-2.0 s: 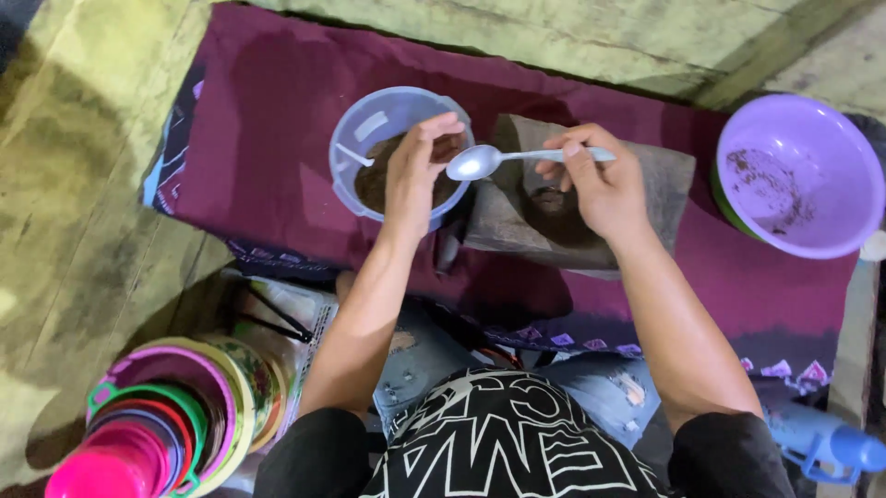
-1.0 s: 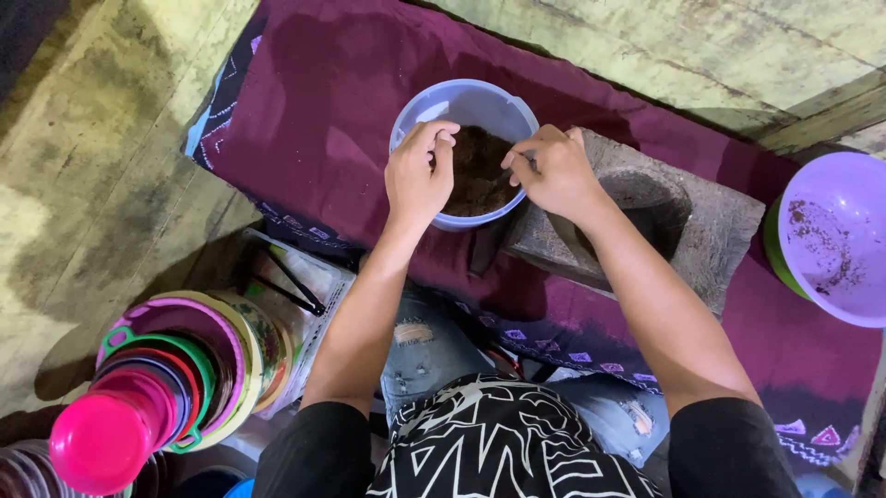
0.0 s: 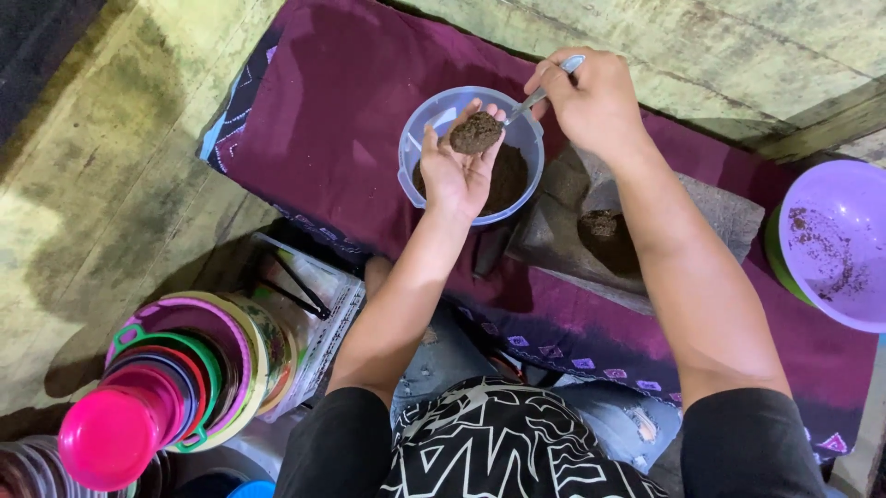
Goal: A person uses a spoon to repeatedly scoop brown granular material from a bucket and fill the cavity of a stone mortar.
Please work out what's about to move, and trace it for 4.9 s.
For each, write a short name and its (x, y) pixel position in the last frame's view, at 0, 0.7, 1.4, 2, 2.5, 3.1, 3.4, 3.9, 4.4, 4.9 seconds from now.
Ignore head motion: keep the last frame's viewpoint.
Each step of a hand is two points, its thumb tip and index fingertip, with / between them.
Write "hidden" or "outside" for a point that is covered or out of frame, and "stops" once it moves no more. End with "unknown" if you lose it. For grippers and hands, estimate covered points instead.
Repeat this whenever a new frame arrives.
metal spoon: (518, 111) (719, 219) (681, 250) (688, 218) (655, 265) (676, 249) (685, 226) (638, 233) (705, 216) (543, 159)
left hand: (426, 125)/(479, 105) (667, 191)/(671, 189) (642, 208)/(641, 208) (633, 203)/(638, 203) (633, 203)/(636, 204) (635, 204)/(638, 204) (630, 200)/(638, 202) (627, 192)/(638, 194) (633, 191)/(645, 188) (454, 132)/(492, 124)
right hand: (545, 70)/(525, 93) (741, 224)/(732, 230) (686, 261)/(674, 254) (680, 226)/(673, 217) (658, 274)/(651, 271) (675, 250)/(667, 242) (687, 227)/(685, 221) (638, 232)/(636, 231) (724, 230)/(709, 219) (582, 148)/(561, 149)

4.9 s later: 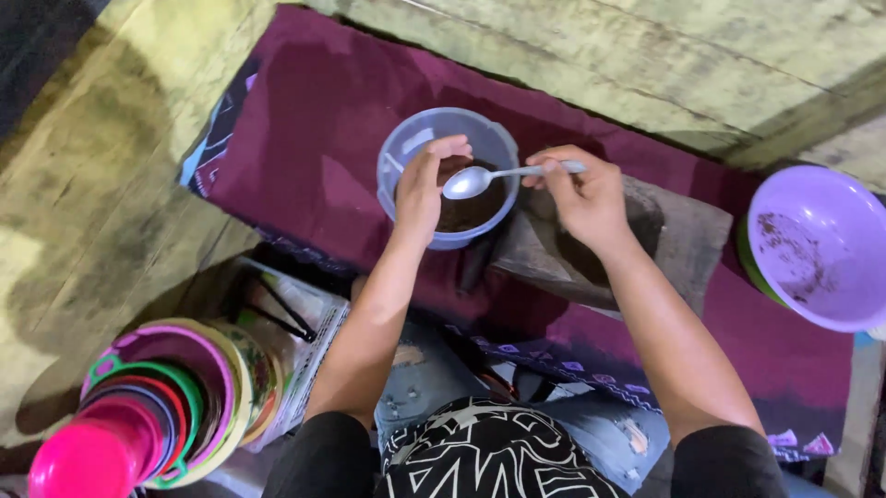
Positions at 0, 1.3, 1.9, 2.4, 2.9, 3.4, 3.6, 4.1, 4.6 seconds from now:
metal spoon: (512, 173) (469, 130) (493, 123) (679, 188) (653, 253) (645, 237) (659, 243) (646, 274) (634, 239)
left hand: (426, 149)/(463, 141) (387, 134)/(401, 115) (402, 147)/(451, 126) (556, 154)/(608, 151) (596, 201)/(615, 191) (583, 198)/(609, 188) (587, 200)/(613, 190) (591, 201)/(614, 196) (591, 202)/(613, 198)
right hand: (548, 162)/(529, 163) (485, 95)/(479, 129) (517, 84)/(499, 110) (723, 163)/(688, 185) (665, 257)/(655, 255) (647, 239)/(634, 231) (659, 242)/(652, 233) (647, 273)/(643, 273) (642, 242)/(633, 237)

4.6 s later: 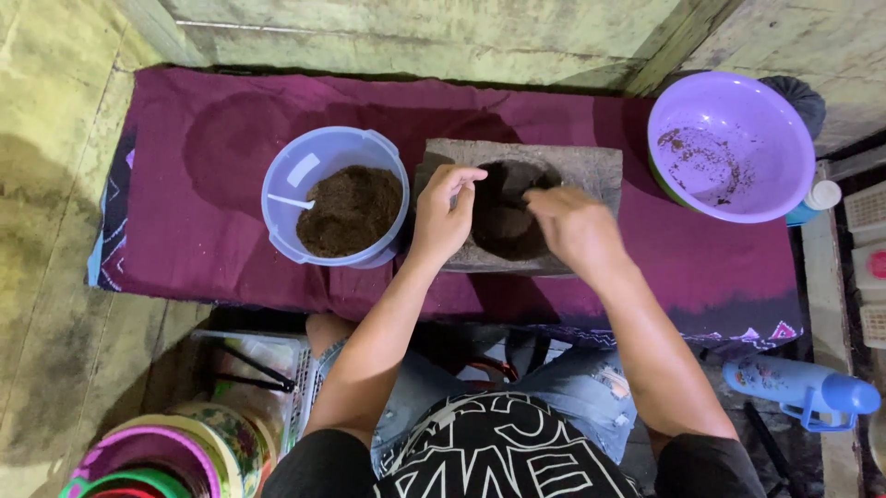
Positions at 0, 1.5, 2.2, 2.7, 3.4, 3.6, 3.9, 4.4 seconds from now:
metal spoon: (527, 205) (536, 201) (519, 176) (360, 181) (359, 199) (345, 183) (320, 158) (435, 143)
left hand: (467, 185)/(486, 174) (471, 186)/(489, 175) (411, 180)/(431, 161) (266, 195)/(280, 181) (278, 196)/(285, 184) (265, 193)/(264, 166) (262, 192)/(284, 165) (339, 166)/(378, 142)
right hand: (536, 206)/(527, 203) (542, 203)/(537, 204) (569, 156)/(540, 161) (366, 173)/(362, 179) (363, 171)/(363, 185) (353, 152)/(349, 170) (324, 112)/(322, 142) (452, 99)/(438, 120)

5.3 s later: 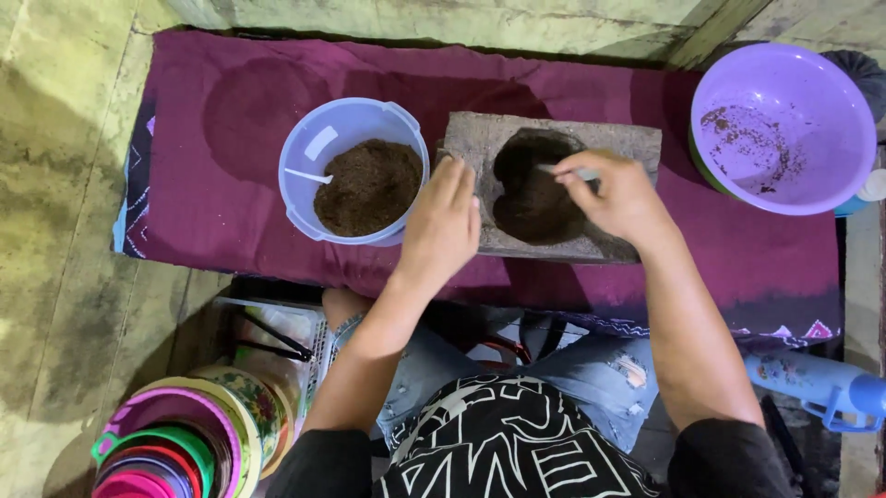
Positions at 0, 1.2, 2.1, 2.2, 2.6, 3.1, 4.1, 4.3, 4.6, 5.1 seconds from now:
metal spoon: (554, 170) (555, 189) (471, 148) (420, 158) (330, 186) (378, 195) (389, 133) (478, 129) (573, 170) (567, 211)
left hand: (475, 196)/(474, 171) (481, 196)/(492, 187) (358, 177)/(370, 152) (323, 180)/(335, 157) (284, 170)/(300, 161) (296, 172)/(309, 166) (324, 162)/(364, 135) (381, 141)/(432, 119) (505, 166)/(510, 141) (502, 170)/(518, 158)
right hand: (566, 183)/(555, 173) (557, 192)/(557, 195) (518, 128)/(494, 131) (453, 136)/(435, 143) (330, 185)/(322, 190) (378, 181)/(381, 189) (399, 79)/(395, 108) (514, 87)/(488, 103) (587, 184)/(577, 176) (560, 216)/(557, 211)

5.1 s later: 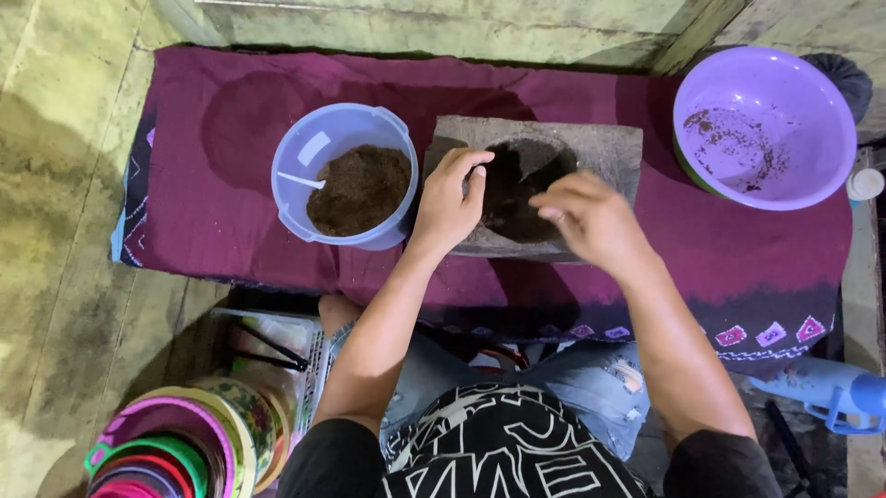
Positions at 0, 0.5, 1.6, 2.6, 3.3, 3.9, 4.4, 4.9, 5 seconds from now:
metal spoon: (543, 203) (563, 211) (529, 182) (533, 172) (539, 159) (505, 203) (552, 193) (543, 174) (519, 192)
right hand: (536, 208)/(533, 204) (556, 215)/(562, 203) (518, 194)/(517, 191) (521, 186)/(533, 187) (546, 153)/(539, 153) (511, 200)/(507, 200) (551, 198)/(546, 195) (538, 174)/(532, 171) (520, 192)/(519, 191)

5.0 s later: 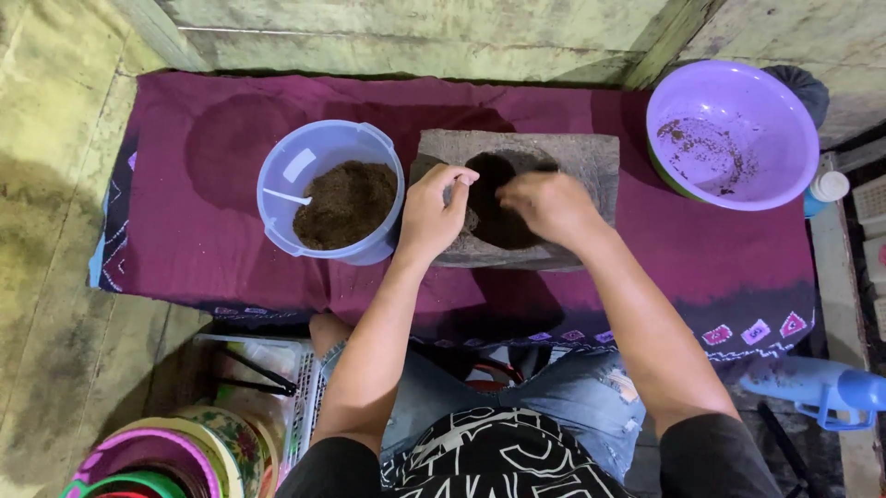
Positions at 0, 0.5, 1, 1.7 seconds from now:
metal spoon: (504, 202) (566, 198) stops
left hand: (463, 177)/(478, 176) (441, 167)/(460, 160) (238, 252)/(280, 268) (266, 225)/(248, 207)
right hand: (505, 200)/(504, 199) (597, 195)/(608, 164) (449, 345)/(449, 342) (377, 161)/(371, 131)

